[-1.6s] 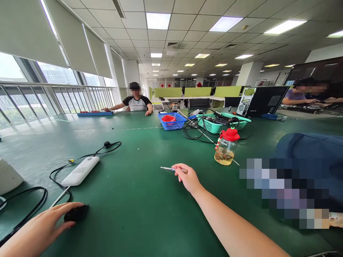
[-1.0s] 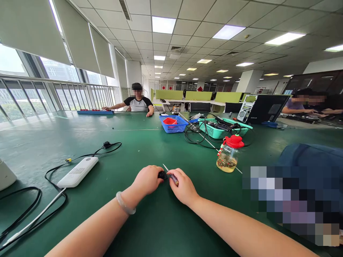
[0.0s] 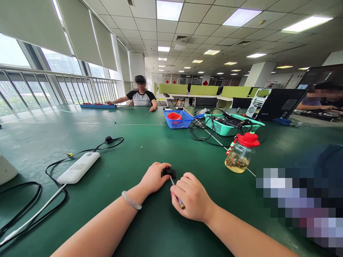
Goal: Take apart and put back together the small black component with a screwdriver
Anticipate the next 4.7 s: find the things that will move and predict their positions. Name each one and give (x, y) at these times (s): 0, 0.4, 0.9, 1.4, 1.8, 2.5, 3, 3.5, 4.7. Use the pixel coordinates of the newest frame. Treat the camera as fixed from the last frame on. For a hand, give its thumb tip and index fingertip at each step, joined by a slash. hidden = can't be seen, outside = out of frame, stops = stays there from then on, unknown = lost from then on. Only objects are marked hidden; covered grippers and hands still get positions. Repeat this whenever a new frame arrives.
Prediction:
small metal screwdriver: (177, 193) (176, 192) (176, 193) (176, 192) (176, 192) (179, 183) (186, 171) (187, 168) (189, 173)
right hand: (175, 191)/(175, 196) (175, 191)/(176, 196) (174, 192)/(175, 197) (174, 191)/(175, 196) (173, 192)/(174, 195) (176, 181)/(176, 185) (182, 170)/(182, 175) (188, 166)/(185, 168) (187, 167)/(185, 175)

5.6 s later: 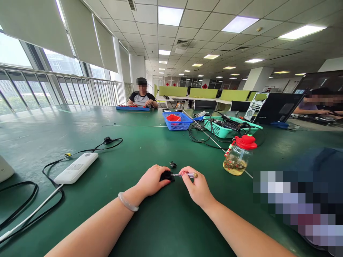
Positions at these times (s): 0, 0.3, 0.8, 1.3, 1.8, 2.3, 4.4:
small metal screwdriver: (184, 175) (183, 174) (189, 171) (189, 170) (183, 169) (190, 166) (187, 170)
black component body: (166, 176) (165, 174) (161, 167) (155, 169) (149, 172) (143, 175) (143, 175)
small round black cap: (173, 165) (173, 165) (173, 165) (173, 165) (173, 165) (170, 175) (50, 200)
small black block piece: hidden hidden (167, 175) (167, 175) (165, 177) hidden (62, 214)
left hand: (169, 181)/(171, 171) (169, 179)/(170, 170) (159, 167)/(165, 160) (161, 169)/(160, 172) (168, 179)/(170, 176) (171, 182)/(174, 171) (48, 198)/(56, 185)
right hand: (183, 171)/(180, 177) (182, 171)/(179, 177) (189, 170)/(185, 171) (188, 167)/(186, 166) (182, 169)/(179, 168) (192, 162)/(188, 166) (188, 167)/(184, 170)

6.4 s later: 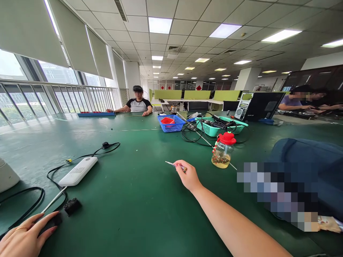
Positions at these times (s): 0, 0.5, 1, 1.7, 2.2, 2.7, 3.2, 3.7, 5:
small metal screwdriver: (176, 166) (176, 166) (176, 166) (175, 166) (175, 167) (175, 166) (175, 167) (175, 166) (170, 186)
black component body: hidden hidden hidden (71, 202) (70, 202) (70, 203) (70, 205) (154, 174) (160, 173)
small black block piece: (72, 206) (72, 206) (81, 198) hidden hidden hidden hidden hidden hidden
right hand: (176, 164)/(173, 167) (176, 165)/(173, 167) (175, 165)/(173, 167) (175, 166)/(172, 167) (175, 166)/(172, 168) (175, 166)/(172, 168) (175, 166)/(172, 168) (176, 166)/(172, 167) (165, 186)/(168, 191)

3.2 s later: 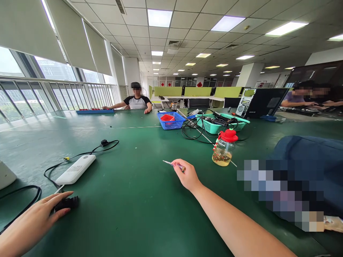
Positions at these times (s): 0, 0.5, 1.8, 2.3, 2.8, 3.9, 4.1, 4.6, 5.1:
small metal screwdriver: (174, 165) (175, 164) (169, 185) (167, 188) (168, 185) (166, 185) (167, 185) stops
black component body: (66, 204) (152, 173) (159, 171) (159, 170) hidden (158, 170) stops
left hand: (67, 202)/(75, 195) (151, 173)/(157, 164) (159, 173)/(161, 168) (158, 173)/(161, 168) unknown
right hand: (174, 164)/(171, 166) (175, 164)/(171, 165) (164, 184)/(166, 190) (160, 189)/(165, 192) (162, 186)/(166, 190) (160, 186)/(166, 190) (161, 185)/(166, 189) stops

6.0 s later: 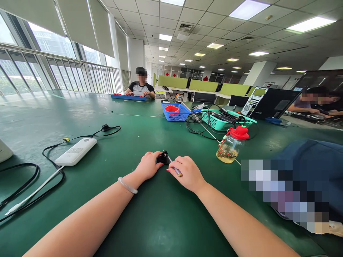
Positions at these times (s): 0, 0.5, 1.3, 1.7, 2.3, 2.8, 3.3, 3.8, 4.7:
small metal screwdriver: (175, 167) (180, 161) (178, 164) (180, 164) (174, 170) (177, 164) (181, 159) (180, 156) (186, 153)
left hand: (161, 163)/(162, 154) (164, 164)/(163, 152) (162, 164)/(164, 156) (163, 164)/(165, 157) (163, 165)/(165, 157) (164, 165)/(166, 157) (156, 155)/(161, 148) (164, 157)/(162, 151) (162, 161)/(164, 159)
right hand: (169, 168)/(171, 169) (178, 160)/(176, 163) (176, 165)/(173, 166) (179, 163)/(178, 167) (172, 171)/(170, 174) (175, 164)/(173, 167) (180, 160)/(177, 160) (179, 158)/(175, 154) (187, 154)/(182, 154)

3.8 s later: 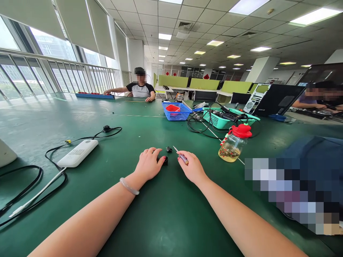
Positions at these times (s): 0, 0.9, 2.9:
left hand: (164, 157)/(163, 151) (163, 161)/(165, 159) unknown
right hand: (180, 158)/(176, 154) (187, 153)/(183, 153) (184, 156)/(180, 156)

